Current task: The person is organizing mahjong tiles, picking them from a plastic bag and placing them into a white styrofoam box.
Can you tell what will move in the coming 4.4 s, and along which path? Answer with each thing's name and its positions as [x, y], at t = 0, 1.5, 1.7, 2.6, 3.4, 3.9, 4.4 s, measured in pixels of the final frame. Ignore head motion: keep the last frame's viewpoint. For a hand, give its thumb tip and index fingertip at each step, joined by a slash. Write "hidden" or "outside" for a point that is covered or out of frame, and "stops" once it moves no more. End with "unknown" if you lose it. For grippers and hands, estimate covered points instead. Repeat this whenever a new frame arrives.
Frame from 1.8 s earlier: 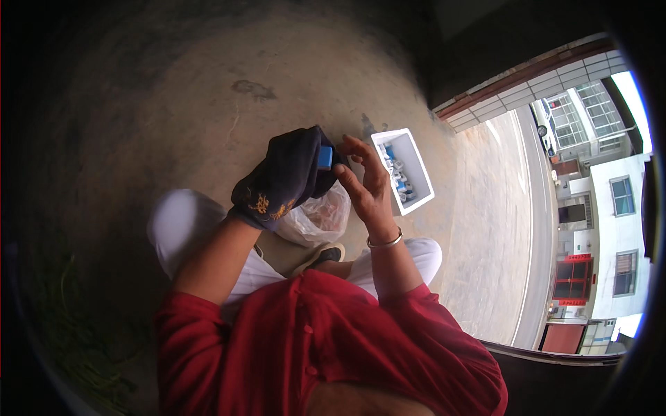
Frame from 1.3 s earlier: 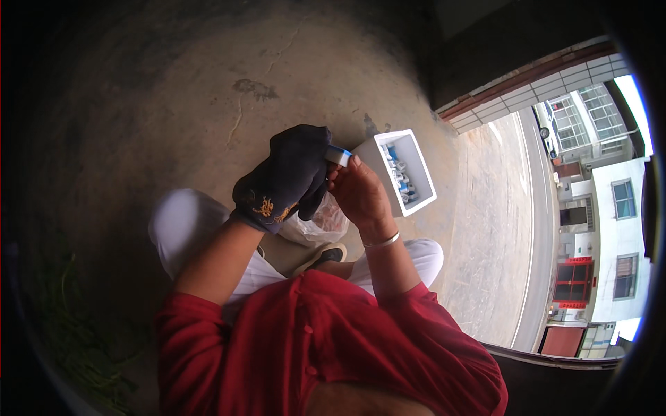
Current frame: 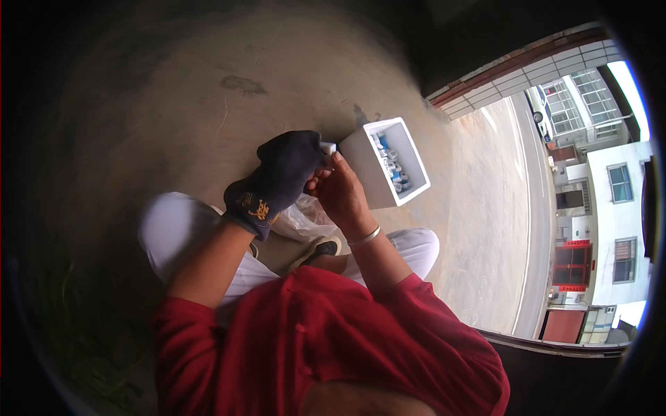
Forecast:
dark purple cloth with gold embroidery: [275, 181] [253, 141] [247, 146] [263, 163] [269, 170] [270, 166] [275, 164]
left hand: [324, 156]/[321, 162] [281, 122]/[279, 115] [282, 127]/[276, 118] [299, 143]/[300, 131] [280, 115]/[305, 122] [298, 121]/[314, 123] [321, 149]/[314, 125]
right hand: [341, 152]/[318, 159] [280, 200]/[277, 190] [273, 199]/[274, 192] [299, 157]/[304, 121] [312, 164]/[298, 160] [308, 145]/[312, 137] [303, 146]/[309, 141]

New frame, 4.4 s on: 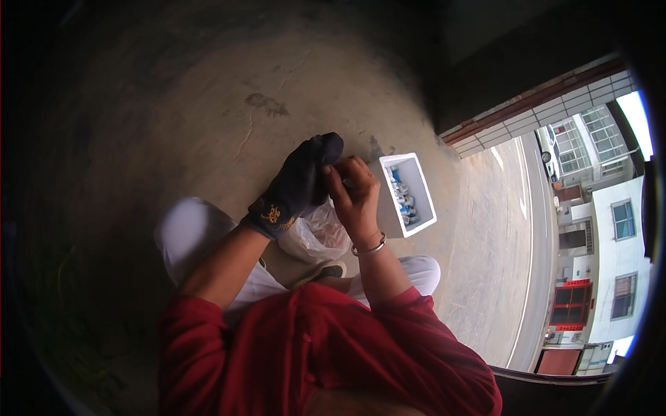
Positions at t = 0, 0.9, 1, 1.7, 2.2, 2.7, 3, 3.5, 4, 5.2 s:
dark purple cloth with gold embroidery: [298, 184] [289, 186] [285, 187] [291, 197] [292, 186] [288, 196] [290, 194] [288, 193] [282, 193] [290, 191]
left hand: [340, 175]/[337, 152] [315, 143]/[316, 158] [328, 166]/[324, 166] [325, 160]/[339, 155] [314, 144]/[330, 151] [329, 163]/[341, 163] [327, 150]/[343, 151] [326, 156]/[337, 153] [330, 181]/[334, 165] [333, 173]/[333, 150]
right hand: [326, 170]/[331, 167] [322, 183]/[323, 170] [320, 186]/[322, 168] [315, 191]/[328, 166] [355, 168]/[349, 167] [330, 177]/[335, 169] [322, 177]/[329, 168] [321, 173]/[326, 164] [317, 178]/[321, 162] [334, 164]/[326, 158]

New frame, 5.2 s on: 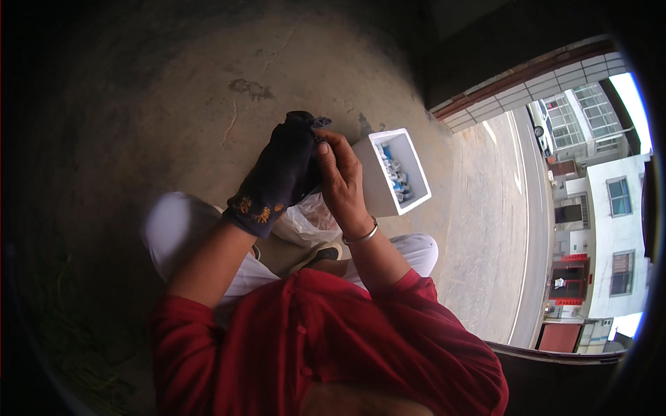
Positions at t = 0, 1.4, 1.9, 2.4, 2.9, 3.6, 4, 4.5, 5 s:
blue and white mahjong tile: hidden [315, 152] [326, 150] [325, 152] [325, 154] [309, 149] [300, 146] [313, 145] [292, 176]
left hand: [321, 152]/[320, 128] [304, 133]/[315, 137] [315, 145]/[314, 130] [307, 144]/[311, 138] [321, 151]/[321, 139] [311, 150]/[311, 149] [281, 123]/[300, 128] [306, 130]/[315, 140] [289, 121]/[304, 115]
right hand: [322, 143]/[313, 137] [328, 149]/[324, 133] [338, 145]/[328, 132] [313, 160]/[319, 134] [333, 144]/[323, 134] [314, 163]/[314, 147] [316, 159]/[322, 137] [316, 160]/[322, 137] [289, 180]/[290, 147]

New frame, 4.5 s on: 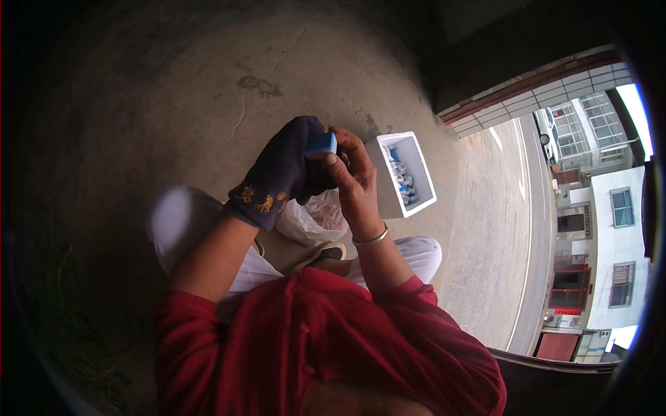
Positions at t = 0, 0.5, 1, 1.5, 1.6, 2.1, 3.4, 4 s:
dark purple cloth with gold embroidery: [275, 174] [275, 166] [275, 168] [267, 163] [272, 161] [284, 163] [278, 156] [283, 157]
blue and white mahjong tile: [322, 145] [301, 174] [310, 153] [290, 184] [308, 189] [408, 181] hidden hidden
left hand: [316, 129]/[324, 140] [299, 120]/[314, 114] [312, 123]/[319, 114] [300, 141]/[303, 140] [300, 144]/[306, 143] [322, 162]/[325, 158] [313, 133]/[314, 139] [309, 132]/[309, 143]
right hand: [325, 159]/[331, 137] [298, 177]/[300, 146] [315, 153]/[311, 140] [295, 189]/[290, 176] [317, 176]/[307, 178] [411, 183]/[405, 186] [285, 217]/[284, 208] [290, 216]/[299, 219]

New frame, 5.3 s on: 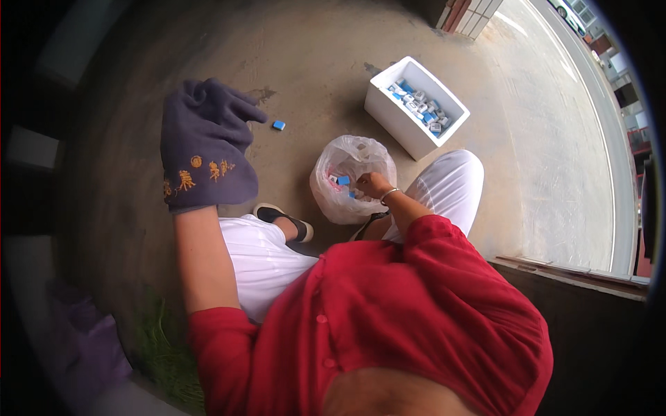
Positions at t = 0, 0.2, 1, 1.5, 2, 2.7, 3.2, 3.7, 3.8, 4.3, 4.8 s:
dark purple cloth with gold embroidery: [207, 144] [199, 127] [238, 126] [256, 159] [317, 127] [315, 109] [314, 104] [318, 111] [312, 110] [310, 115] [326, 120]
blue and white mahjong tile: [279, 125] [279, 125] [265, 101] [259, 57] [273, 53] [307, 43] [275, 29] hidden hidden hidden hidden
left hand: [214, 83]/[225, 93] [216, 74]/[224, 81] [277, 90]/[274, 85] [271, 139]/[268, 124] [333, 96]/[329, 95] [325, 76]/[323, 75] [350, 77]/[348, 68] [354, 93]/[354, 82] [348, 93]/[346, 85] [344, 93]/[342, 87] [347, 99]/[343, 84]
right hand: [356, 191]/[359, 190] [343, 184]/[344, 182] [285, 151]/[282, 144] [290, 93]/[294, 90] [338, 111]/[335, 91] [338, 106]/[334, 95] [353, 79]/[343, 76] [334, 103]/[337, 85] [328, 100]/[326, 83] [327, 102]/[318, 83] [336, 95]/[326, 78]

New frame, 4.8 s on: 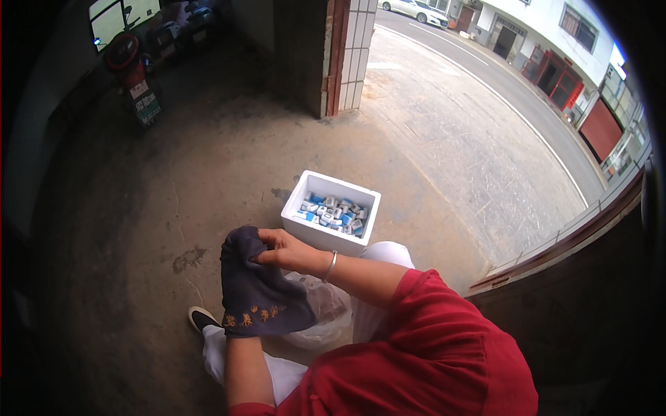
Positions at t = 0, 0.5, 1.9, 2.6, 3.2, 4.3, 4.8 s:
blue and white mahjong tile: hidden hidden hidden hidden [248, 243] [256, 256] [256, 248]
left hand: [266, 256]/[256, 244] [273, 261]/[262, 246] [251, 251]/[255, 249] [267, 243]/[264, 230] [242, 251]/[254, 241] [276, 257]/[266, 249] [266, 255]/[258, 249]
right hand: [254, 262]/[239, 248] [252, 269]/[243, 252] [249, 264]/[243, 250] [253, 238]/[245, 237] [255, 230]/[247, 239] [252, 242]/[253, 249] [255, 231]/[247, 238]

